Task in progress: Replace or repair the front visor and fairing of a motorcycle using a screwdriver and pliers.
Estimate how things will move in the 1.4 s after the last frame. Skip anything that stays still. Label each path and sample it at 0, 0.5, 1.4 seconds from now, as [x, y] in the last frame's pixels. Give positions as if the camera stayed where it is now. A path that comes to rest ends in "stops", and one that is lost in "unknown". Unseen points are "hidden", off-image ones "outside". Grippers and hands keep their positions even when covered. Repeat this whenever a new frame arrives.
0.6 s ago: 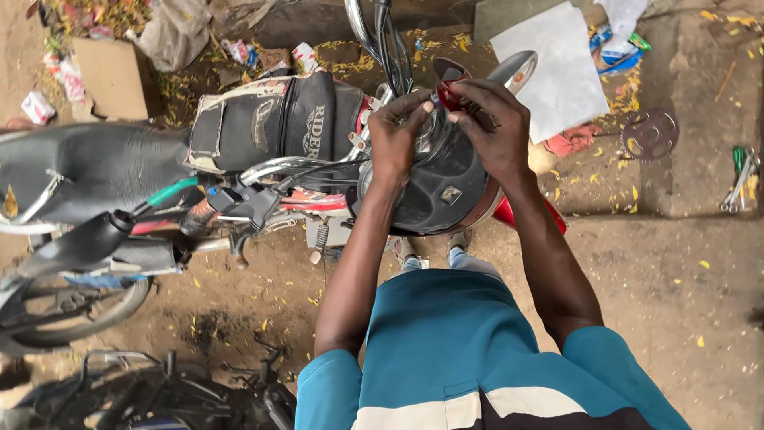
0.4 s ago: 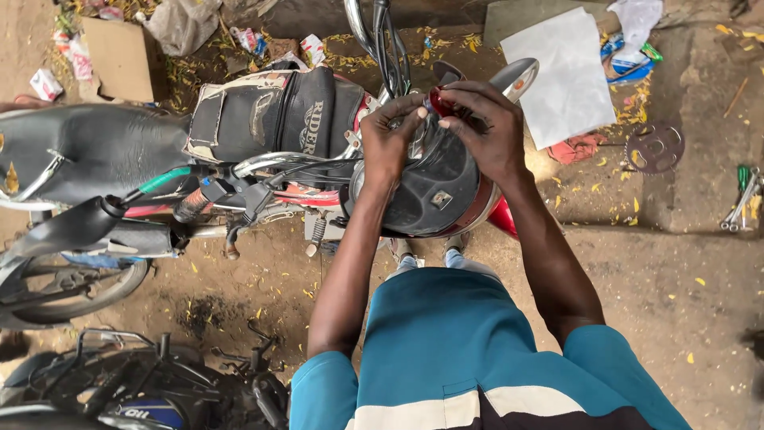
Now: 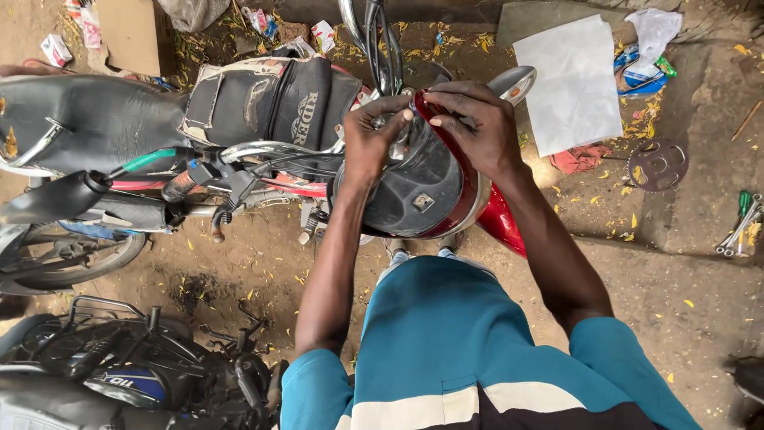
red motorcycle front fairing with visor: [463, 167] [467, 168] [452, 184]

